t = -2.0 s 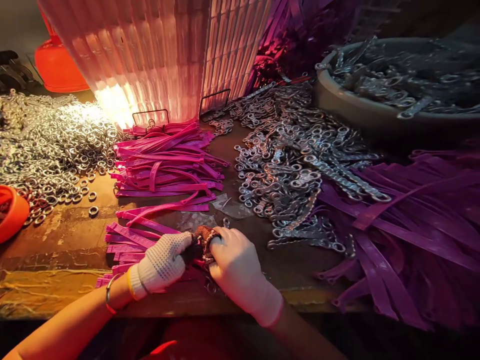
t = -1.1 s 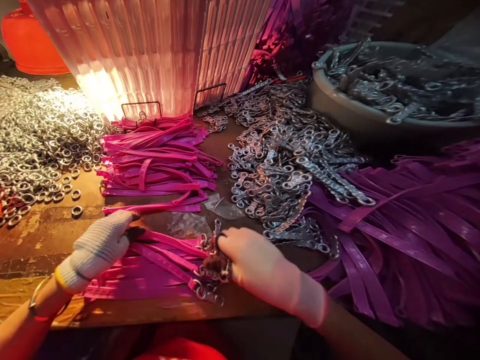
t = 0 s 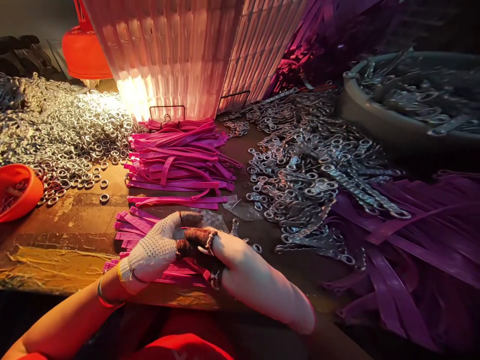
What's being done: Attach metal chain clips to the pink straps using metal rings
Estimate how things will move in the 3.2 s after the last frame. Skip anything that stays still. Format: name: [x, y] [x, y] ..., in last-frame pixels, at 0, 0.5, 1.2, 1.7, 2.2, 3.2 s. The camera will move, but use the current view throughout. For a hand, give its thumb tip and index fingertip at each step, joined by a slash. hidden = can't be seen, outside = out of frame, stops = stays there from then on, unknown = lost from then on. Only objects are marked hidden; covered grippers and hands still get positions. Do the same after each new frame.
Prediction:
pink strap: [176, 200] [176, 200] [176, 200] [176, 200] [164, 197] [170, 214]
metal chain clip: [211, 243] [228, 236] [219, 254] [237, 229] [252, 225] [214, 242]
left hand: [203, 243]/[201, 218] [201, 240]/[199, 246] [198, 251]/[200, 255] [219, 225]/[217, 232] [211, 189]/[214, 188] [197, 250]/[196, 259]
right hand: [207, 254]/[179, 237] [211, 250]/[203, 222] [221, 264]/[228, 264] [230, 241]/[233, 249] [242, 230]/[226, 228] [226, 261]/[212, 252]

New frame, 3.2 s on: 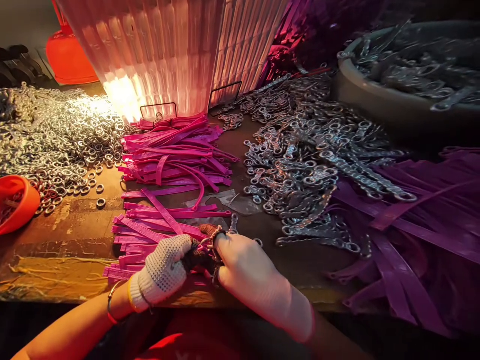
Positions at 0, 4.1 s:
left hand: [195, 250]/[195, 259] [32, 202]/[34, 207]
right hand: [226, 260]/[212, 251] [135, 233]/[115, 228]

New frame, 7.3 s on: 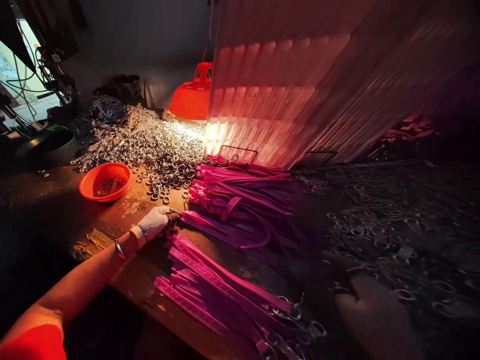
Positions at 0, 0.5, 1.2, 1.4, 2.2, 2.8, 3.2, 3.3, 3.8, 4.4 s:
pink strap: hidden hidden hidden hidden hidden [229, 232] [219, 229] [220, 228] [215, 229] [213, 237]
handful of metal rings: [173, 216] [233, 274] [229, 280] [226, 283] [233, 274] [240, 269] [241, 268] [241, 268] [242, 266] [249, 277]
metal chain clip: hidden [281, 278] [297, 281] [296, 286] [263, 273] [269, 279] [328, 284] [331, 286] [280, 284] [276, 282]
left hand: [179, 205]/[177, 210] [257, 286]/[257, 284] [238, 250]/[252, 271] [240, 259]/[252, 271] [258, 275]/[247, 282] [258, 265]/[251, 271] [272, 264]/[272, 262] [272, 263]/[274, 262] [270, 265]/[258, 271] [257, 281]/[256, 286]
right hand: [331, 280]/[314, 269] [259, 280]/[251, 255] [274, 271]/[268, 259] [274, 279]/[263, 260] [266, 286]/[245, 264] [272, 295]/[261, 290] [325, 295]/[303, 272] [323, 295]/[300, 270] [289, 299]/[268, 284] [288, 300]/[271, 288]

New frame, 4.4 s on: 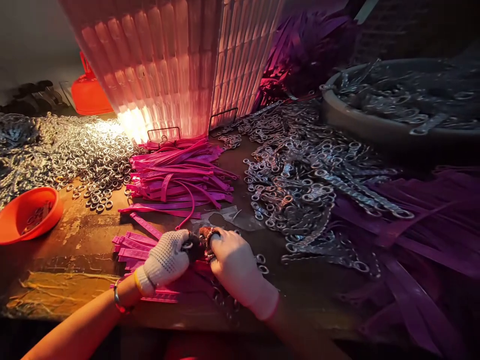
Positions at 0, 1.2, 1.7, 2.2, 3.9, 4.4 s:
pink strap: [191, 197] [191, 197] [191, 197] [191, 197] [191, 210] [181, 213]
handful of metal rings: [189, 248] [187, 262] [192, 259] [182, 255] [161, 243] [175, 242]
bunch of metal chain clips: hidden [256, 195] [204, 243] [219, 242] [229, 229] [228, 242]
left hand: [194, 248]/[196, 252] [212, 245]/[217, 242] [211, 264]/[215, 261] [193, 237]/[193, 250] [172, 219]/[171, 225] [190, 230]/[194, 228]
right hand: [220, 251]/[209, 247] [262, 197]/[258, 201] [214, 245]/[187, 234] [212, 241]/[197, 225] [220, 224]/[208, 220] [210, 238]/[203, 242]

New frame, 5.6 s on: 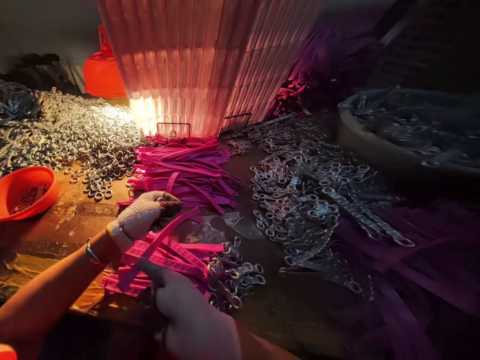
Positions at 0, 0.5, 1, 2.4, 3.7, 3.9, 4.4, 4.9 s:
pink strap: [159, 240] [136, 223] [144, 220] [147, 228] [163, 244] [166, 252] [179, 249] hidden
handful of metal rings: [167, 208] hidden hidden [195, 241] [146, 225] [143, 232] [146, 236] [173, 244]
bunch of metal chain clips: [152, 298] [190, 295] [229, 261] [223, 246] [176, 251] [190, 239] hidden hidden
left hand: [183, 204]/[178, 210] [184, 210]/[186, 211] [200, 222]/[201, 223] [194, 244]/[194, 247] [150, 199]/[165, 209] [145, 208]/[157, 215] [152, 222]/[159, 215] [176, 227]/[182, 223]
right hand: [141, 319]/[133, 305] [186, 295]/[176, 294] [214, 255]/[200, 242] [230, 248]/[215, 239] [183, 250]/[180, 258] [198, 241]/[190, 249] [234, 196]/[230, 196] [266, 226]/[263, 225]

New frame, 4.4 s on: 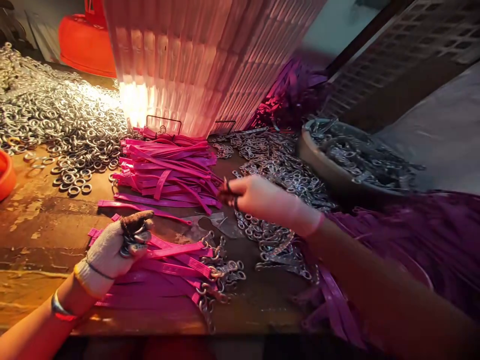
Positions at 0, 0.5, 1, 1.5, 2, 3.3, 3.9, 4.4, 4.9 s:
pink strap: [146, 211] [146, 211] [146, 211] [146, 211] [146, 211] [166, 212] [170, 215] [158, 247] hidden
handful of metal rings: [135, 238] [165, 245] [174, 246] [180, 250] [172, 259] [178, 246] [176, 243] [152, 227] [180, 263]
metal chain clip: hidden [236, 220] [216, 236] [210, 236] [202, 243] [193, 241] [188, 240] [219, 253] hidden
left hand: [142, 222]/[150, 214] [168, 227]/[175, 224] [180, 225]/[183, 222] [204, 248]/[194, 257] [191, 237]/[186, 248] [174, 251]/[177, 255] [178, 249]/[183, 254] [168, 232]/[166, 233] [202, 241]/[208, 242]
right hand: [227, 197]/[222, 197] [246, 226]/[243, 224] [196, 238]/[194, 224] [206, 260]/[188, 243] [194, 251]/[190, 255] [204, 249]/[197, 254] [194, 248]/[191, 245] [220, 248]/[221, 247] [239, 223]/[231, 219]

